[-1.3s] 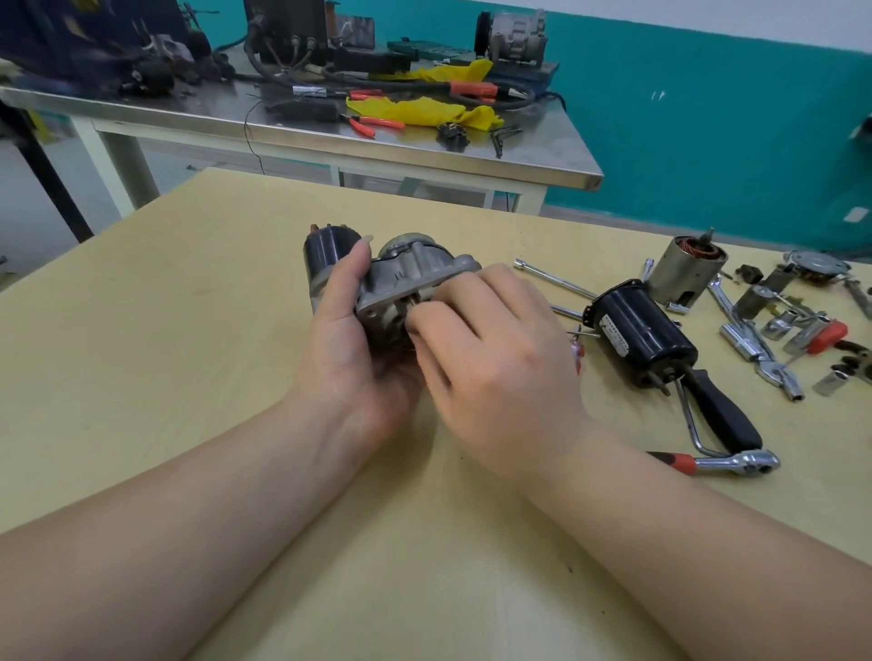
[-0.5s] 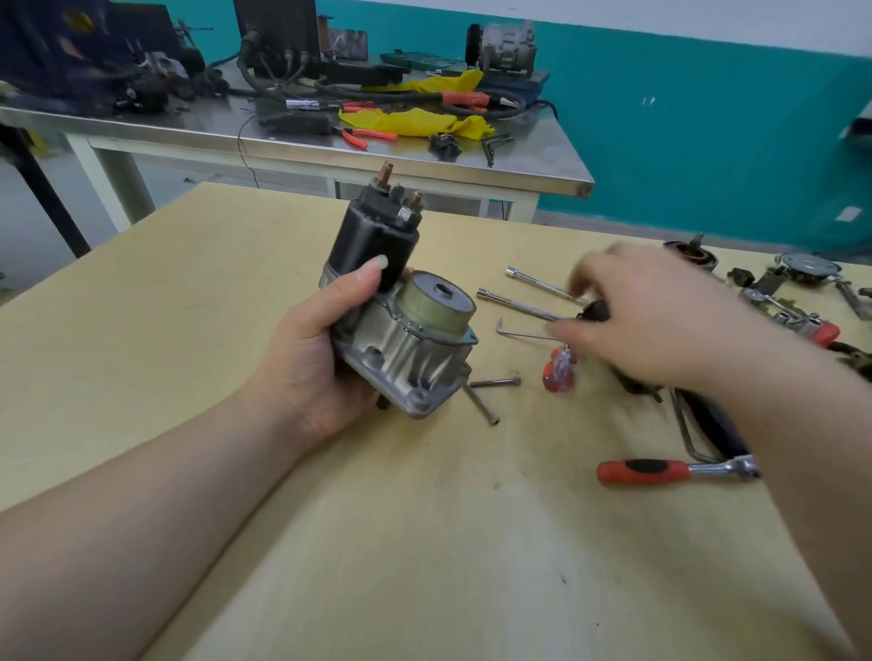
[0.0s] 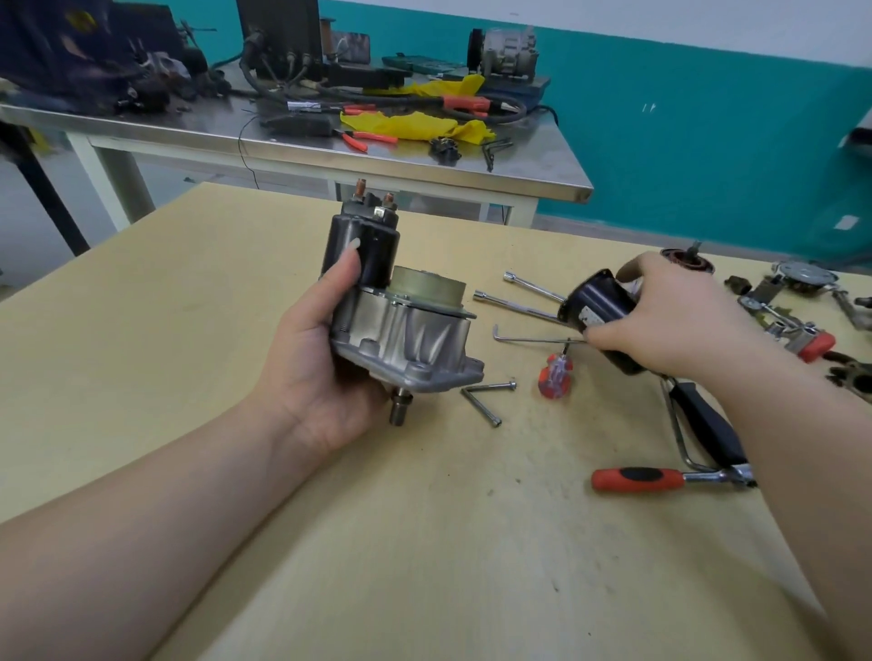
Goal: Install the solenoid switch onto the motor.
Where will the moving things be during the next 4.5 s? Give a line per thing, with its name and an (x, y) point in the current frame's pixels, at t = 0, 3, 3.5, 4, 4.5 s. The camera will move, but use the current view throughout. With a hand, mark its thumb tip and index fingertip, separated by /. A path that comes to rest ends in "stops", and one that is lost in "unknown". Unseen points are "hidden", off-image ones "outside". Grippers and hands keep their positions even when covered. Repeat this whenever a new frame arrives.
grey metal front end cover with black solenoid: (398, 330) (434, 388) (428, 383) (418, 377) (410, 372)
black cylindrical motor body: (609, 313) (549, 238) (541, 228) (507, 238) (476, 247)
left hand: (372, 260)/(418, 275) (441, 292)/(503, 314) (421, 287)/(481, 314) unknown
right hand: (584, 335)/(622, 277) (626, 162)/(564, 168) (592, 145)/(558, 163) unknown

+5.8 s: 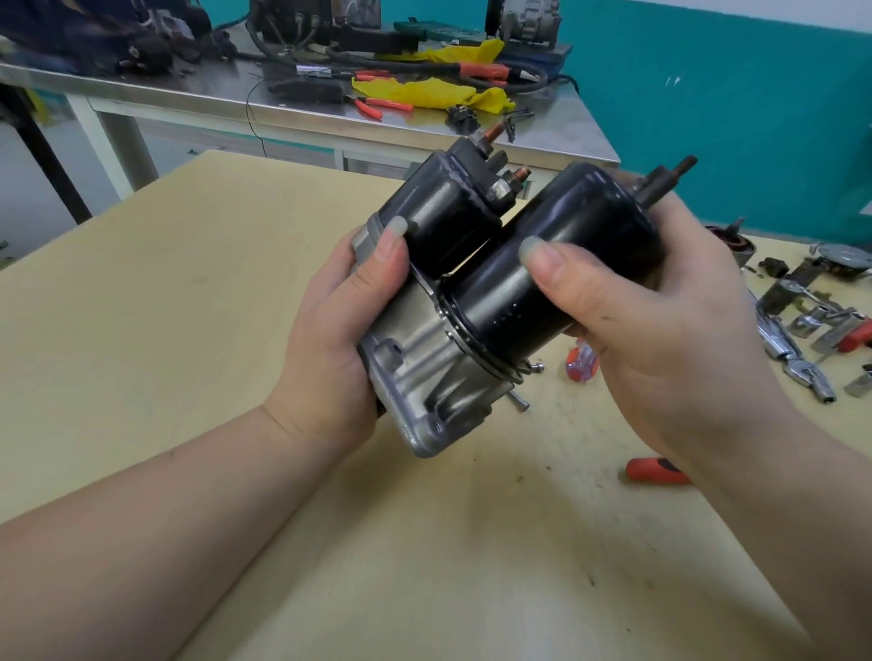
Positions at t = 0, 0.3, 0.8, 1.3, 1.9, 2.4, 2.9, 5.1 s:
grey metal front end cover with black solenoid: (422, 348) (407, 357) (409, 355) (410, 353) (481, 332) (470, 275) (466, 284) (404, 339)
black cylindrical motor body: (552, 266) (545, 271) (547, 263) (549, 256) (579, 270) (583, 215) (583, 223) (489, 388)
left hand: (403, 238)/(436, 229) (391, 220)/(423, 210) unknown
right hand: (541, 256)/(553, 200) (525, 282)/(562, 193) unknown

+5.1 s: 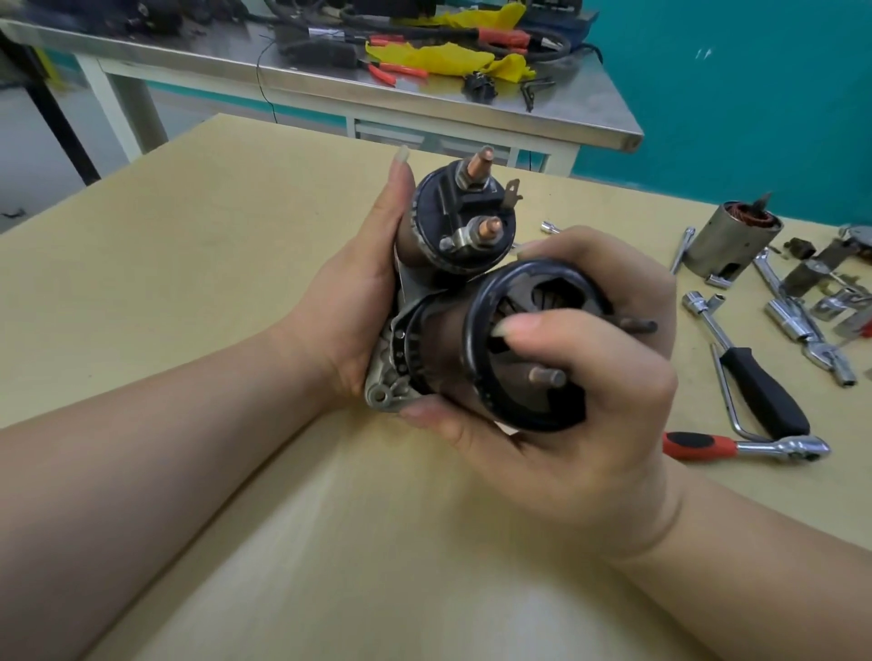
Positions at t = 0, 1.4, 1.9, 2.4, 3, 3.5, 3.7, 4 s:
black cylindrical motor body: (497, 343) hidden (512, 303) (509, 292) (497, 290) (492, 251) (486, 228) (481, 225)
left hand: (428, 179)/(538, 258) (420, 167)/(501, 216) (420, 166)/(504, 215) (405, 156)/(506, 213) (423, 179)/(482, 230) (403, 181)/(463, 212) (411, 215)/(477, 208) (419, 211)/(477, 206)

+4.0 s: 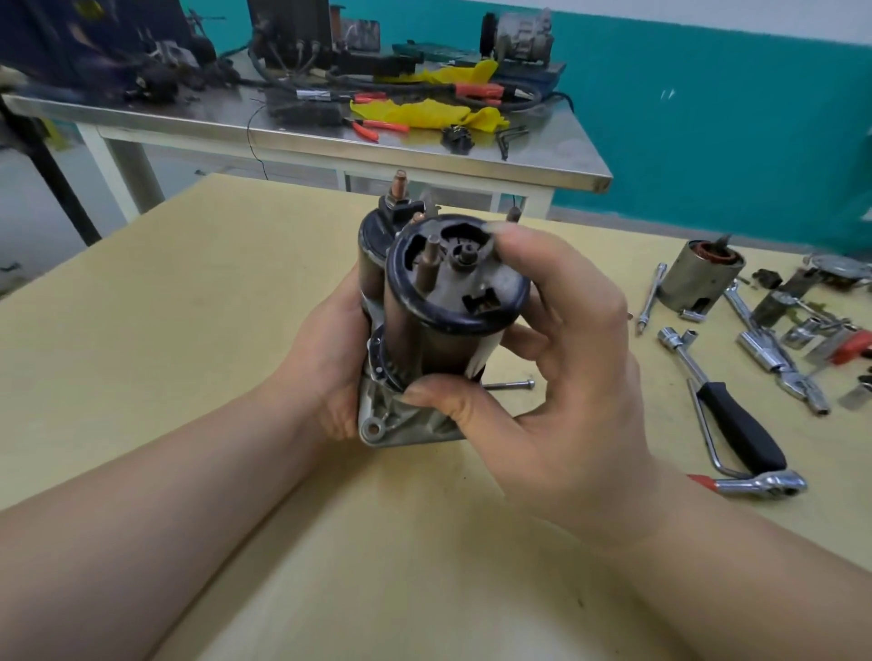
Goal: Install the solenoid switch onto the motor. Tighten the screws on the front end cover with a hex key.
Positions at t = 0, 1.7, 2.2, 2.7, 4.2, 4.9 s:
grey metal front end cover with black solenoid: (381, 361) (448, 286) (508, 306) (560, 261) (425, 272) (452, 269)
black cylindrical motor body: (447, 300) (444, 170) (405, 247) (448, 240) (447, 369) (455, 373)
silver hex socket screw: (504, 417) (504, 417) (504, 417) (504, 417) (500, 408) (620, 189)
left hand: (399, 269)/(449, 269) (307, 137)/(414, 207) (389, 206)/(439, 234) (465, 251)/(461, 200) (397, 327)/(436, 259) (424, 328)/(446, 282)
right hand: (422, 370)/(495, 242) (539, 261)/(482, 167) unknown

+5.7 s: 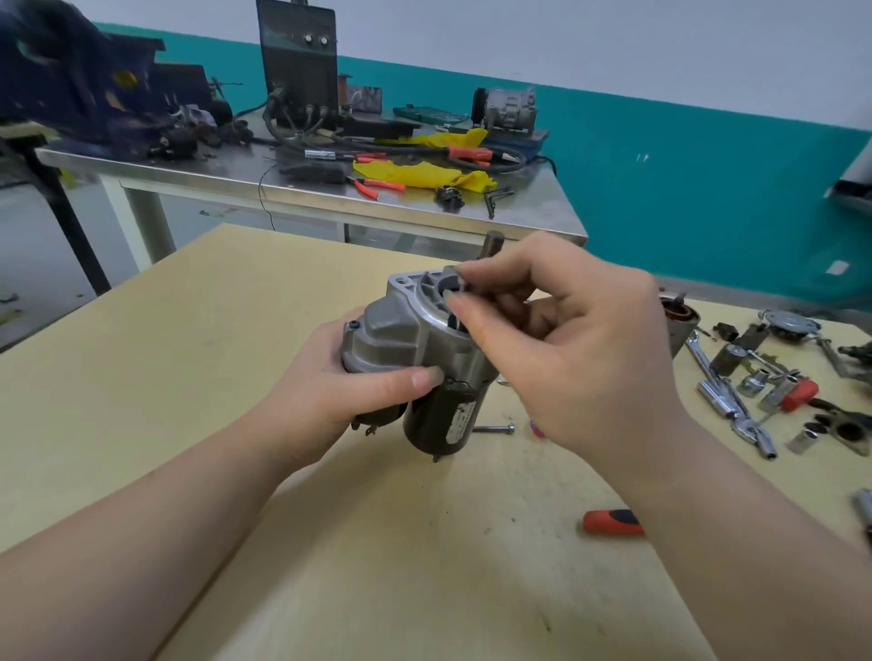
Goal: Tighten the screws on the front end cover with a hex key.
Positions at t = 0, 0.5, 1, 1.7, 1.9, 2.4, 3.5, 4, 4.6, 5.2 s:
grey metal front end cover with black solenoid: (413, 331) (422, 332) (417, 332) (419, 330) (417, 329) (450, 326) stops
black cylindrical motor body: (443, 417) (445, 423) (445, 423) (448, 418) (446, 425) (450, 418) stops
small silver hex key: (513, 387) (513, 387) (513, 387) (513, 387) (513, 387) (513, 387) (534, 387) (572, 327) (574, 417) (574, 417)
large silver hex key: (667, 473) (667, 473) (667, 473) (667, 473) (667, 473) (667, 473) (667, 473) (667, 473) (681, 500) (635, 424)
left hand: (438, 371)/(436, 329) (457, 397)/(422, 275) (458, 401)/(421, 282) (438, 375)/(433, 318) (457, 383)/(432, 308) (461, 378)/(433, 300) (461, 369)/(435, 298) (460, 379)/(436, 306) (465, 376)/(435, 297) (461, 381)/(437, 307)
right hand: (463, 297)/(464, 278) (473, 296)/(490, 285) (475, 331)/(477, 335) (483, 328)/(475, 323) (486, 328)/(478, 314) (585, 388)/(534, 376) (558, 373)/(550, 371) (579, 343)/(574, 344) (677, 462)/(678, 460) (646, 392)/(624, 389)

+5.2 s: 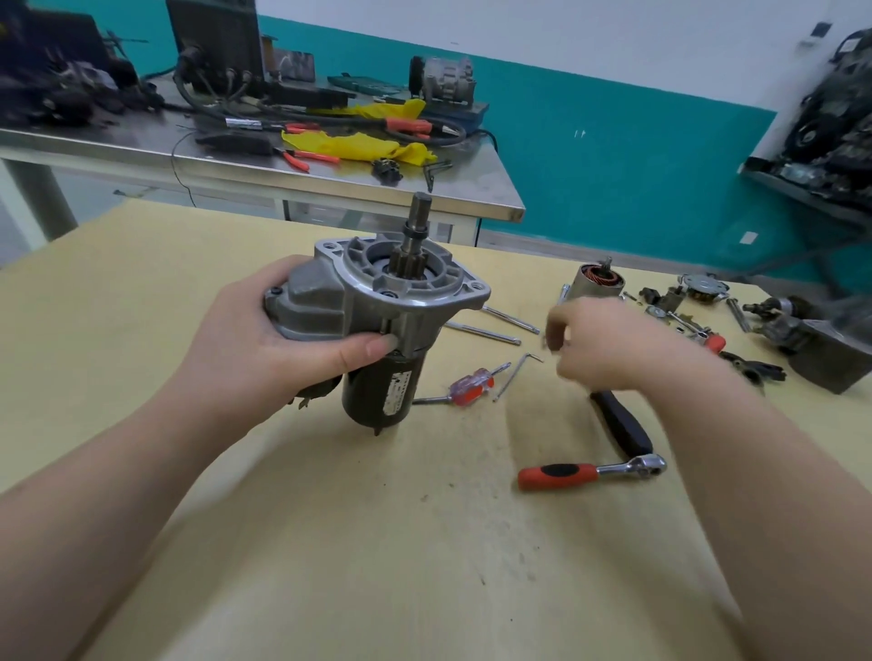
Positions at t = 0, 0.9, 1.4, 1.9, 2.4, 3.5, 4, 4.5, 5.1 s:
large silver hex key: (559, 382) (431, 194) (424, 195) (429, 189) (430, 200) (421, 198) (396, 195) (407, 191) (419, 217)
right hand: (574, 353)/(555, 352) (425, 222)/(417, 180) (406, 204)/(403, 161) (403, 196)/(409, 150) (414, 198)/(405, 159) (407, 226)/(426, 83) (392, 187)/(391, 137) (405, 165)/(384, 110) (397, 110)/(383, 125)

